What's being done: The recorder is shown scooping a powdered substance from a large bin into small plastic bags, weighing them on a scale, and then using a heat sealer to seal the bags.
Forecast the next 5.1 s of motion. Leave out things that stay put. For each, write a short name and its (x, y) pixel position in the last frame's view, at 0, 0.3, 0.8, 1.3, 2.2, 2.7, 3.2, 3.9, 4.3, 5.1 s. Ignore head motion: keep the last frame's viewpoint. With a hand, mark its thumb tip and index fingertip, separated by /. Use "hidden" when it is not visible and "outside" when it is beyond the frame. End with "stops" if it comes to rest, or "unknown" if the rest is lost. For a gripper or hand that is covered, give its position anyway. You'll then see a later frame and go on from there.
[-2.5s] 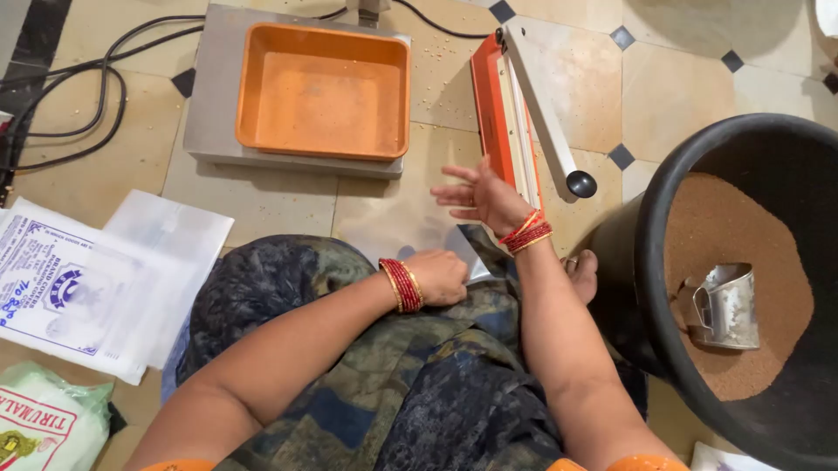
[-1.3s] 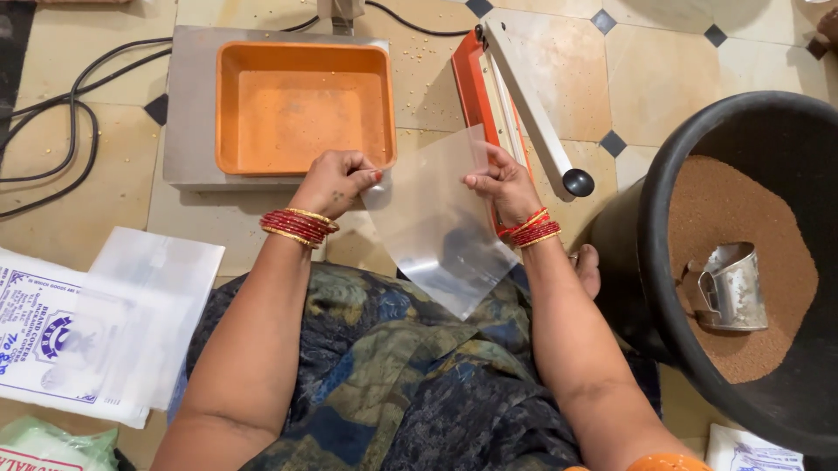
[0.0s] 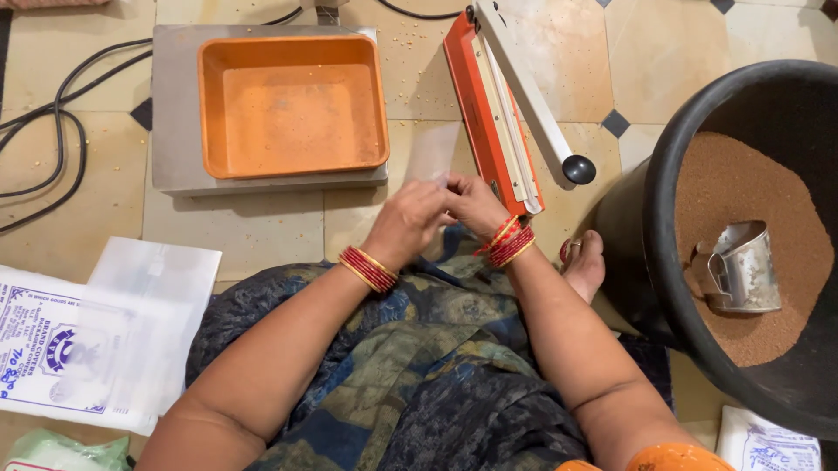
clear plastic bag: (432, 167) (426, 212) (438, 183) (437, 164) (455, 190) (468, 196) (475, 230) (477, 223) (479, 220) (484, 228)
steel mug scoop: (744, 268) (744, 268) (744, 268) (744, 268) (744, 268) (744, 268) (744, 268) (720, 267) (752, 261) (745, 222)
large black tub of brown grain: (753, 242) (753, 242) (753, 242) (753, 242) (753, 242) (753, 242) (829, 244) (785, 279) stops
left hand: (449, 215)/(439, 208) (489, 272)/(476, 263) (455, 233)/(462, 215) (398, 210)/(410, 204) (465, 282)/(493, 249) (441, 269)/(475, 224) (428, 259)/(463, 213) (435, 242)/(457, 195) (436, 237)/(463, 194) (440, 235)/(467, 188)
right hand: (432, 195)/(426, 195) (456, 165)/(469, 163) (488, 166)/(484, 148) (484, 168)/(491, 128) (437, 194)/(417, 172) (436, 240)/(439, 220) (655, 329)/(698, 300) (649, 259)/(664, 278) (692, 248)/(708, 254) (821, 240)/(826, 251)

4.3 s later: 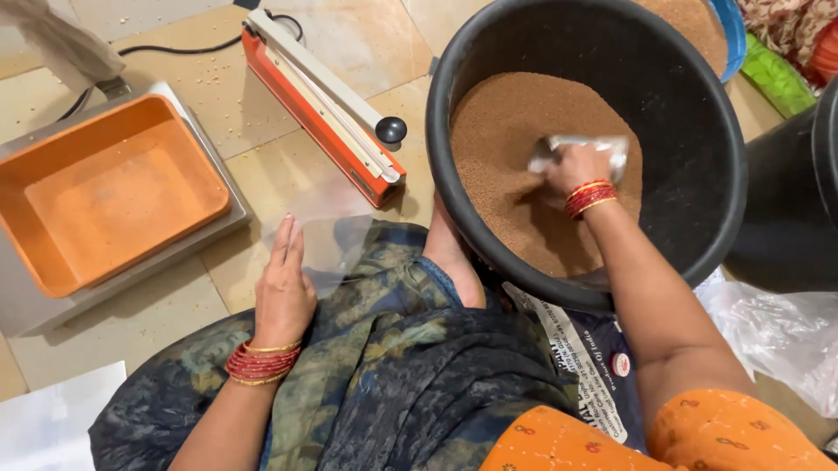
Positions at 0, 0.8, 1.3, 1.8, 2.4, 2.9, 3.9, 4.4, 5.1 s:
clear plastic bag: (327, 238) (335, 243) (334, 235) (314, 260) (155, 177) (153, 187) (125, 209) (141, 197) (153, 177)
steel mug scoop: (589, 157) (550, 132) (400, 242) (335, 231) (623, 178) (543, 185) (139, 108) (543, 124) (569, 162)
left hand: (294, 273)/(297, 222) (297, 270)/(298, 214) (308, 261)/(305, 203) (297, 262)/(266, 202) (85, 117)/(33, 57) (182, 214)/(78, 180) (198, 202)/(100, 167) (184, 198)/(118, 162) (180, 217)/(159, 185)
right hand: (544, 166)/(560, 165) (609, 122)/(616, 129) (420, 220)/(426, 212) (329, 257)/(339, 229) (564, 197)/(586, 184) (588, 161)/(602, 170) (190, 198)/(195, 196) (580, 100)/(585, 116) (611, 153)/(609, 161)

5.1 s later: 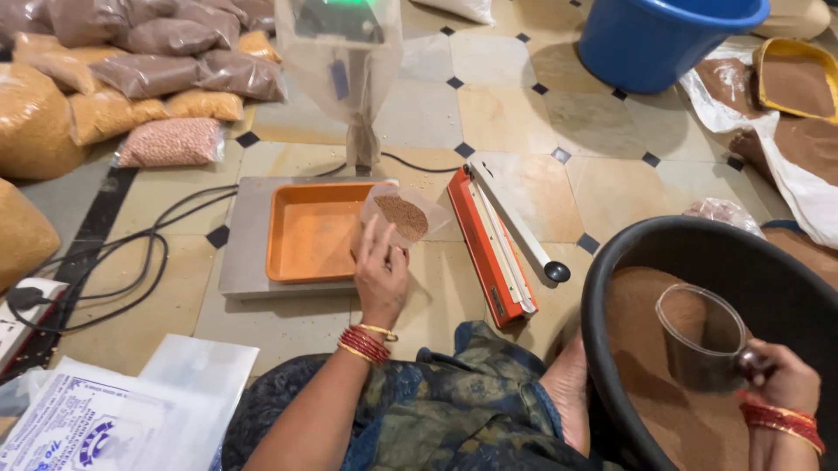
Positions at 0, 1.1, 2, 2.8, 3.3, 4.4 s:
clear plastic bag: (397, 220) (390, 229) (406, 223) (402, 224) (399, 224) (363, 208)
steel mug scoop: (704, 338) (458, 230) (447, 201) (503, 221) (657, 362) (645, 343)
left hand: (398, 250)/(395, 226) (374, 244)/(370, 228) (373, 238)/(370, 224) (373, 238)/(371, 223) (371, 240)/(368, 223) (368, 182)/(351, 195)
right hand: (753, 345)/(751, 352) (488, 211)/(494, 216) (450, 215)/(469, 214) (543, 206)/(541, 207) (656, 311)/(687, 297) (389, 320)/(395, 309)

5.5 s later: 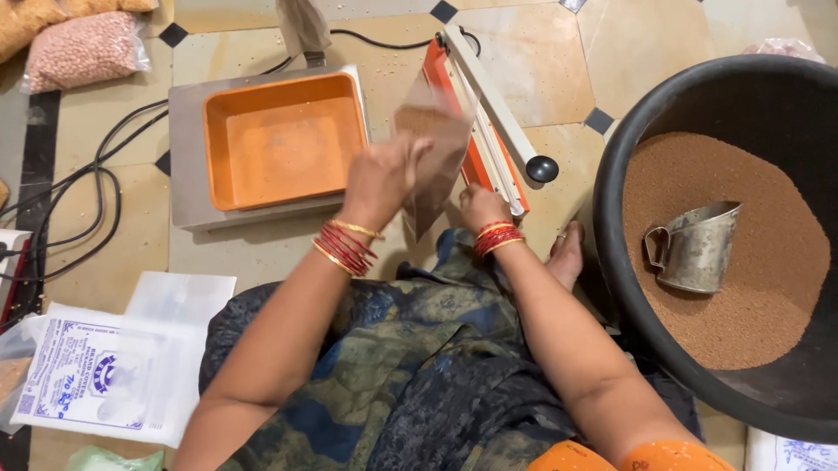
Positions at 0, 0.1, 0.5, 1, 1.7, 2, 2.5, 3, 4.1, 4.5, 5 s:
clear plastic bag: (432, 150) (425, 175) (421, 182) (423, 189) (427, 194) (422, 195) (449, 213) (443, 208) (427, 201) (425, 201) (413, 202)
left hand: (429, 145)/(411, 154) (423, 185)/(406, 197) (434, 208)/(414, 212) (437, 223)/(421, 226) (438, 228)/(424, 229) (445, 229)/(425, 232) (433, 195)/(437, 187) (439, 217)/(426, 202) (391, 190)/(391, 186) (373, 171)/(380, 175) (379, 165)/(385, 174)
right hand: (459, 196)/(465, 202) (460, 181)/(457, 182) (462, 159)/(449, 171) (441, 162)/(426, 156) (438, 183)/(427, 157) (440, 207)/(420, 176) (445, 196)/(429, 174) (445, 177)/(441, 177) (471, 182)/(472, 180) (484, 187)/(485, 192) (424, 198)/(445, 182)

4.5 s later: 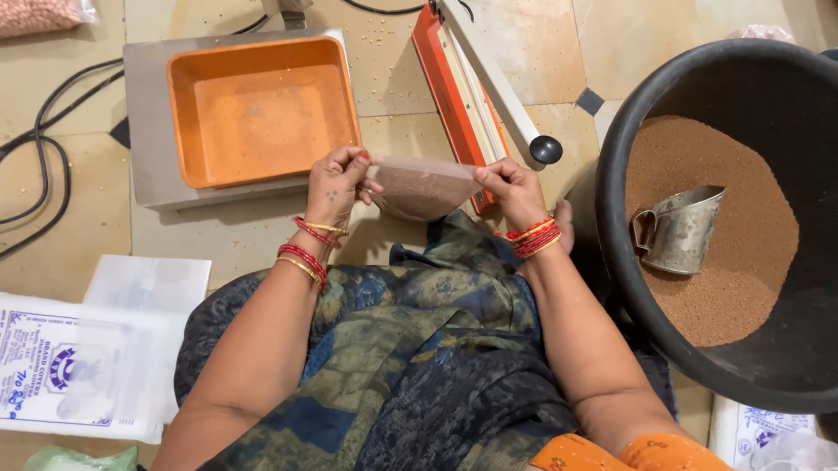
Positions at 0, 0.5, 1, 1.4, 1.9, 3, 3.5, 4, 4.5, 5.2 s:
clear plastic bag: (422, 187) (408, 187) (416, 185) (432, 177) (435, 150) (441, 144) stops
orange heat sealer with white lever: (467, 98) (467, 98) (467, 98) (467, 98) (467, 98) (481, 105) (482, 103) (481, 105) (487, 104) (476, 99)
left hand: (364, 153)/(371, 157) (369, 146)/(375, 156) (406, 157)/(402, 145) (434, 248)/(443, 231) (423, 221)/(429, 199) (430, 218)/(437, 190) (432, 215)/(434, 187) (480, 240)/(479, 208) (459, 216)/(452, 200) (456, 219)/(448, 204)
right hand: (479, 172)/(480, 177) (420, 183)/(441, 166) (445, 159)/(457, 160) (490, 149)/(498, 158) (500, 125)/(502, 135) (543, 144)/(539, 148) (539, 138)/(538, 151) (539, 133)/(536, 152) (559, 127)/(552, 136) (482, 164)/(494, 142)

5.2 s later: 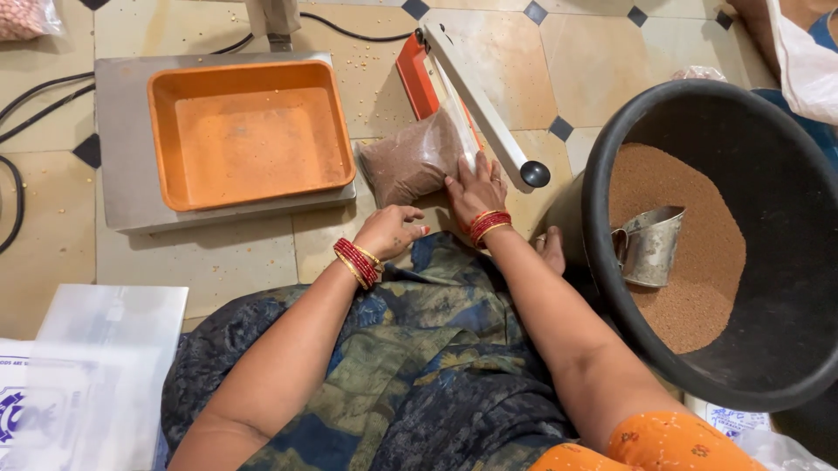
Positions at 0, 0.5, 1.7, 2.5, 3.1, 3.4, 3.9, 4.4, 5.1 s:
clear plastic bag: (414, 157) (416, 160) (404, 252) hidden hidden hidden hidden hidden hidden
clear plastic bag: hidden hidden hidden hidden (118, 287) (118, 287) (131, 276) (129, 280) (318, 184)
left hand: (428, 230)/(418, 216) (421, 227)/(413, 214) (375, 219)/(372, 207) outside (159, 364)/(86, 366) (143, 354)/(94, 357) (167, 329)/(154, 314) (175, 335)/(170, 329) (393, 217)/(391, 216)
right hand: (449, 178)/(459, 158) (464, 165)/(445, 186) (429, 218)/(410, 216) (404, 214)/(394, 212) (389, 185)/(384, 182) (391, 186)/(385, 184) (390, 188)/(383, 189) (392, 189)/(386, 190) (373, 143)/(368, 125)

